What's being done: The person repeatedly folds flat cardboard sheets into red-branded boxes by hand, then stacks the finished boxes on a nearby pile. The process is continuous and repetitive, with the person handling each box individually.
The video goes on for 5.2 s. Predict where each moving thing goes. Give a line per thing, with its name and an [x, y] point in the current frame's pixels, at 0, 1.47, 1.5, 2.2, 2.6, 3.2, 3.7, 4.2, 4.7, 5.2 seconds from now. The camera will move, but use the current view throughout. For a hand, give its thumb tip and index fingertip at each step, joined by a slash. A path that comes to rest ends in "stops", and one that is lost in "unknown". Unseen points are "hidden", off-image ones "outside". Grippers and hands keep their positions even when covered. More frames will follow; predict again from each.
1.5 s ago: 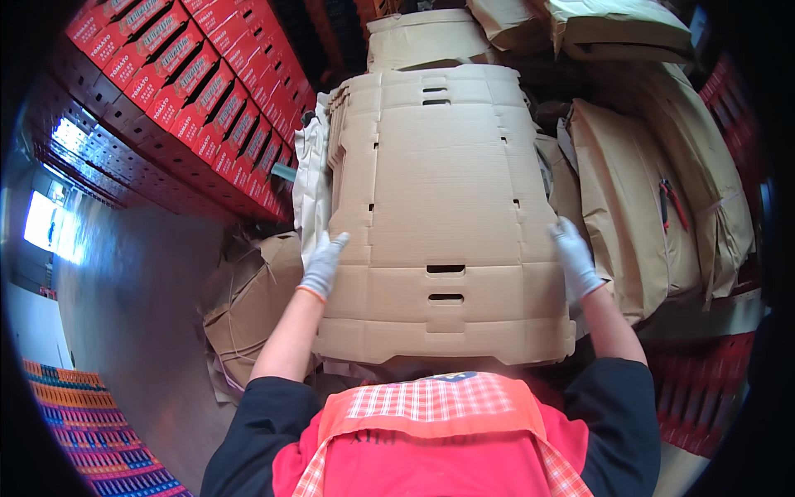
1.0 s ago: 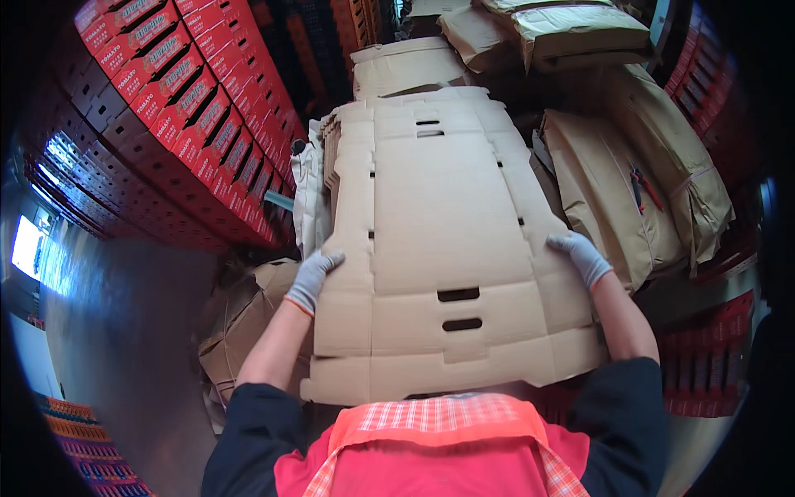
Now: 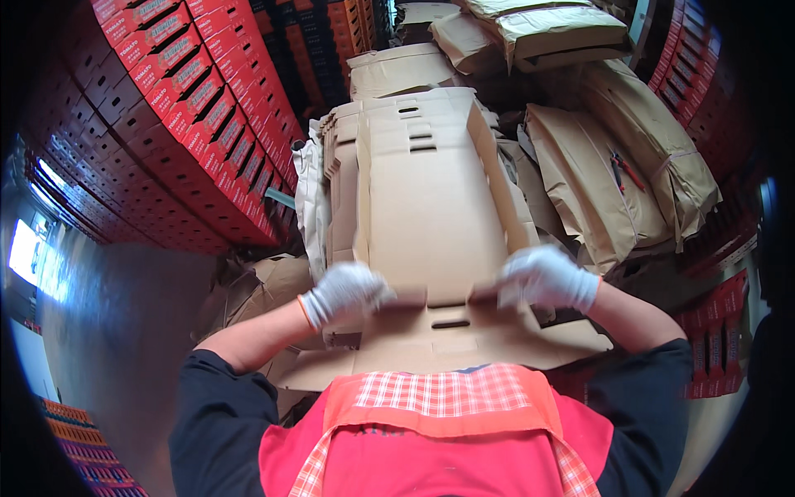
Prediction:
red tomato cardboard box: [435, 230] [375, 203] [366, 203] [364, 212] [400, 214] [491, 145] [468, 146] [454, 163] [424, 220] [438, 212]
left hand: [388, 299]/[379, 295] [483, 310]/[459, 240] [487, 296]/[460, 216] [508, 264]/[470, 171] [392, 254]/[383, 189] [541, 261]/[542, 183] [573, 261]/[502, 169] [522, 273]/[438, 201] [332, 282]/[327, 250] [381, 256]/[365, 257]
right hand: [505, 299]/[501, 288] [450, 138]/[467, 132] [455, 139]/[470, 131] [473, 152]/[483, 156] [444, 182]/[430, 125] [543, 166]/[536, 167] [509, 192]/[512, 175] [409, 93]/[410, 92] [488, 181]/[485, 180] [498, 250]/[491, 216]

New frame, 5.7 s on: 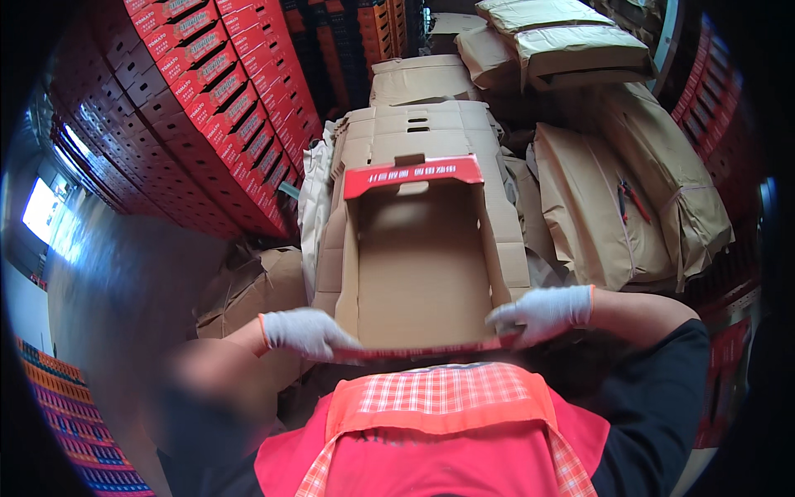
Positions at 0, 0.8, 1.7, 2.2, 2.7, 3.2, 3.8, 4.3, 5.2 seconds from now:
red tomato cardboard box: [420, 273] [433, 175] [366, 232] [381, 233] [464, 191] [484, 165] [462, 181] [383, 232] [598, 434]
left hand: [333, 361]/[361, 336] [432, 296]/[448, 289] [470, 251]/[423, 179] [330, 192]/[339, 153] [451, 321]/[447, 221] [550, 277]/[474, 181] [465, 296]/[421, 226] [295, 309]/[289, 291] [510, 458]/[529, 452]
right hand: [518, 353]/[493, 319] [480, 193]/[453, 139] [442, 150]/[462, 155] [391, 202]/[370, 158] [482, 241]/[481, 240] [496, 221]/[517, 198] [380, 160]/[374, 154] [390, 314]/[381, 277] [548, 466]/[580, 452]

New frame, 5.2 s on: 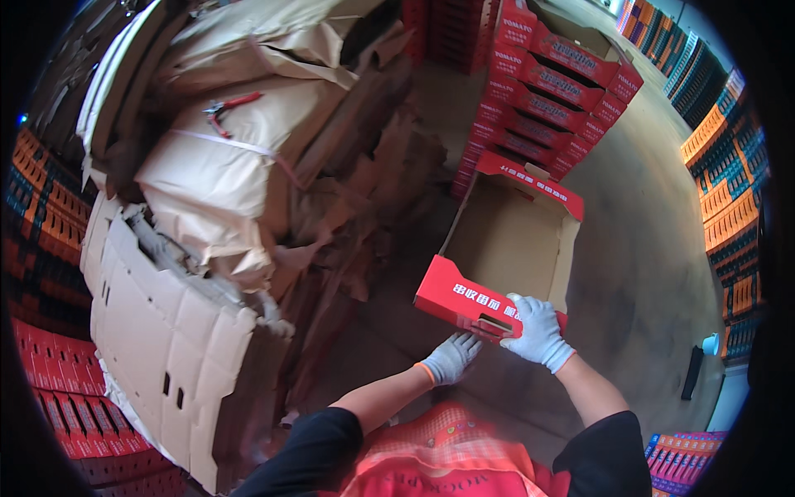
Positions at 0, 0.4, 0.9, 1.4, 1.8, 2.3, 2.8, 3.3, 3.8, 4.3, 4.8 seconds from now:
red tomato cardboard box: [143, 342] [143, 342] [143, 342] [147, 330] [146, 348] [141, 362] [115, 382] [146, 394] [121, 357] [106, 438] [114, 430]
left hand: [470, 368]/[477, 342] [487, 342]/[488, 322] [376, 424]/[372, 432] [161, 408]/[160, 411] [159, 438]/[162, 432] [163, 406]/[143, 402] [149, 433]/[151, 445] [197, 459]/[184, 448] [182, 437]/[180, 429] [181, 446]/[135, 422] [104, 402]/[85, 379]
right hand: [501, 341]/[509, 296] [501, 318]/[502, 284] [443, 337]/[441, 309] [189, 281]/[200, 241] [193, 277]/[209, 273] [180, 353]/[163, 341] [143, 339]/[129, 336] [210, 380]/[186, 363] [117, 316]/[106, 295] [59, 383]/[49, 354] [49, 326]/[55, 312]

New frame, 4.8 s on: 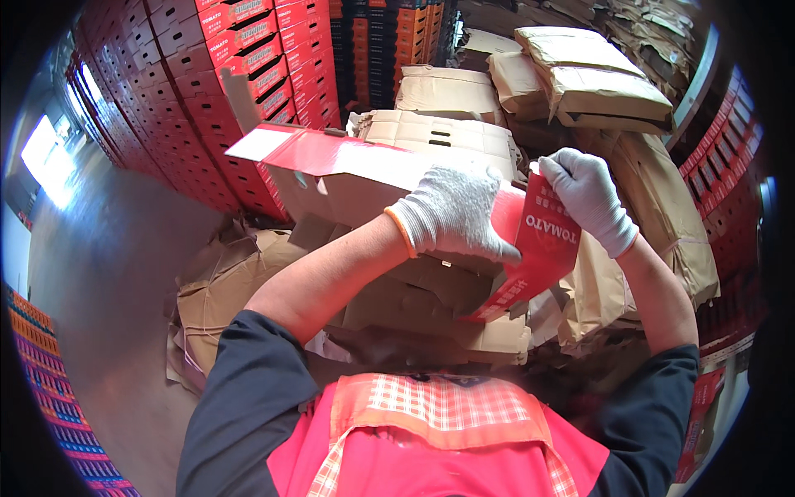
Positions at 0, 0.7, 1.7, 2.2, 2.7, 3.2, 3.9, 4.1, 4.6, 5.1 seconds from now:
red tomato cardboard box: [397, 217] [397, 221] [506, 169] [492, 176] [419, 186] [437, 249] [442, 280] [443, 249] [475, 222] [430, 228]
left hand: [510, 263]/[478, 199] [460, 168]/[448, 123] [561, 290]/[536, 190] [546, 304]/[536, 240] [490, 334]/[485, 278] [333, 283]/[359, 262] [344, 379]/[382, 364] [357, 287]/[367, 259] [384, 284]/[383, 262] [479, 350]/[488, 298]
right hand: [538, 162]/[546, 171] [450, 208]/[444, 168] [538, 228]/[545, 201] [452, 218]/[451, 199] [429, 183]/[437, 166] [502, 317]/[481, 292] [511, 394]/[491, 367] [506, 316]/[507, 279] [550, 234]/[538, 202] [517, 165]/[525, 134]

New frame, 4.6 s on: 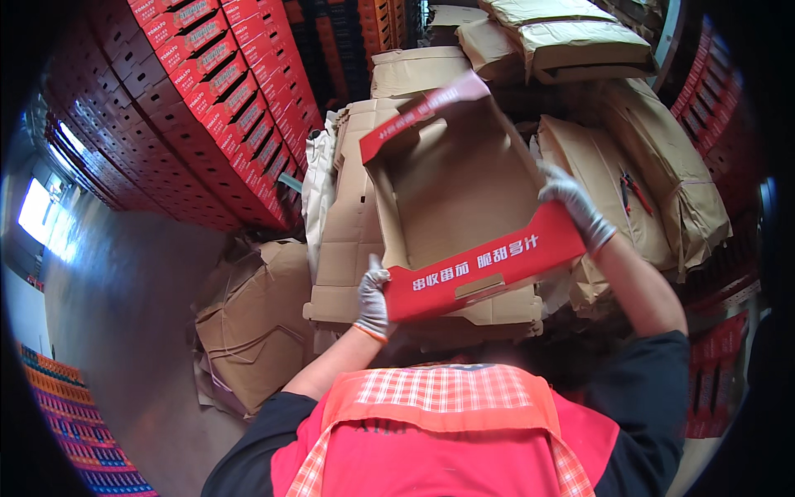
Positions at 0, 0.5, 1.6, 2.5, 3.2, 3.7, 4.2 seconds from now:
red tomato cardboard box: [462, 199] [408, 214] [412, 227] [496, 164] [477, 170] [397, 227] [644, 321]
left hand: [385, 276]/[382, 254] [482, 331]/[482, 277] [430, 170]/[426, 119] [564, 289]/[542, 200] [523, 304]/[494, 222] [335, 312]/[320, 279] [474, 387]/[491, 377]
right hand: [542, 198]/[525, 166] [485, 133]/[487, 98] [456, 211]/[441, 156] [565, 208]/[566, 184] [396, 217]/[394, 195] [410, 306]/[399, 265] [567, 415]/[615, 383]

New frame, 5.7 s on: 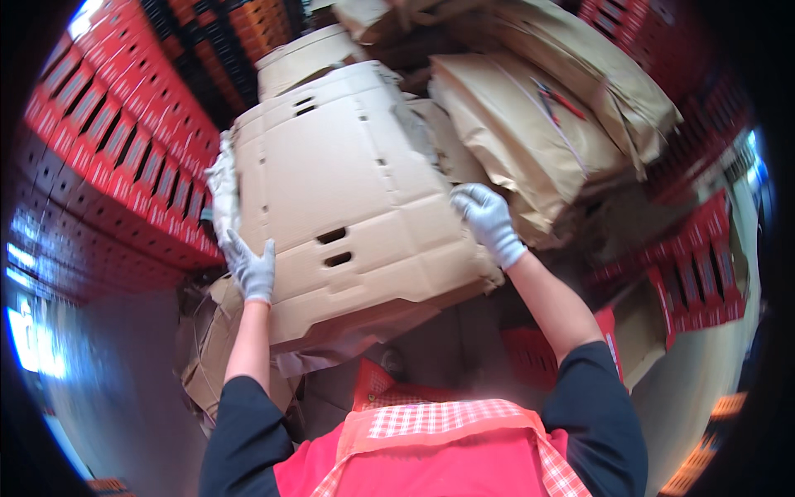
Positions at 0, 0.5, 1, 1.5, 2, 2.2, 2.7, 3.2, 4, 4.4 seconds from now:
red tomato cardboard box: [320, 174] [311, 172] [310, 188] [288, 173] [311, 220] [320, 214] [297, 151] [212, 227] [223, 230] [284, 177]
left hand: [268, 241]/[226, 230] [222, 241]/[240, 237] [274, 236]/[261, 217] [267, 241]/[261, 244] [299, 330]/[294, 316] [280, 282]/[266, 263] [353, 278]/[355, 273] [373, 243]/[304, 151] [306, 153]/[266, 84] [317, 396]/[232, 298]
right hand: [455, 199]/[454, 197] [439, 163]/[446, 167] [378, 210]/[362, 194] [405, 182]/[400, 160] [440, 272]/[409, 242] [411, 215]/[417, 175] [381, 117]/[343, 66] [300, 122]/[298, 99] [282, 145]/[307, 126] [372, 92]/[360, 80]

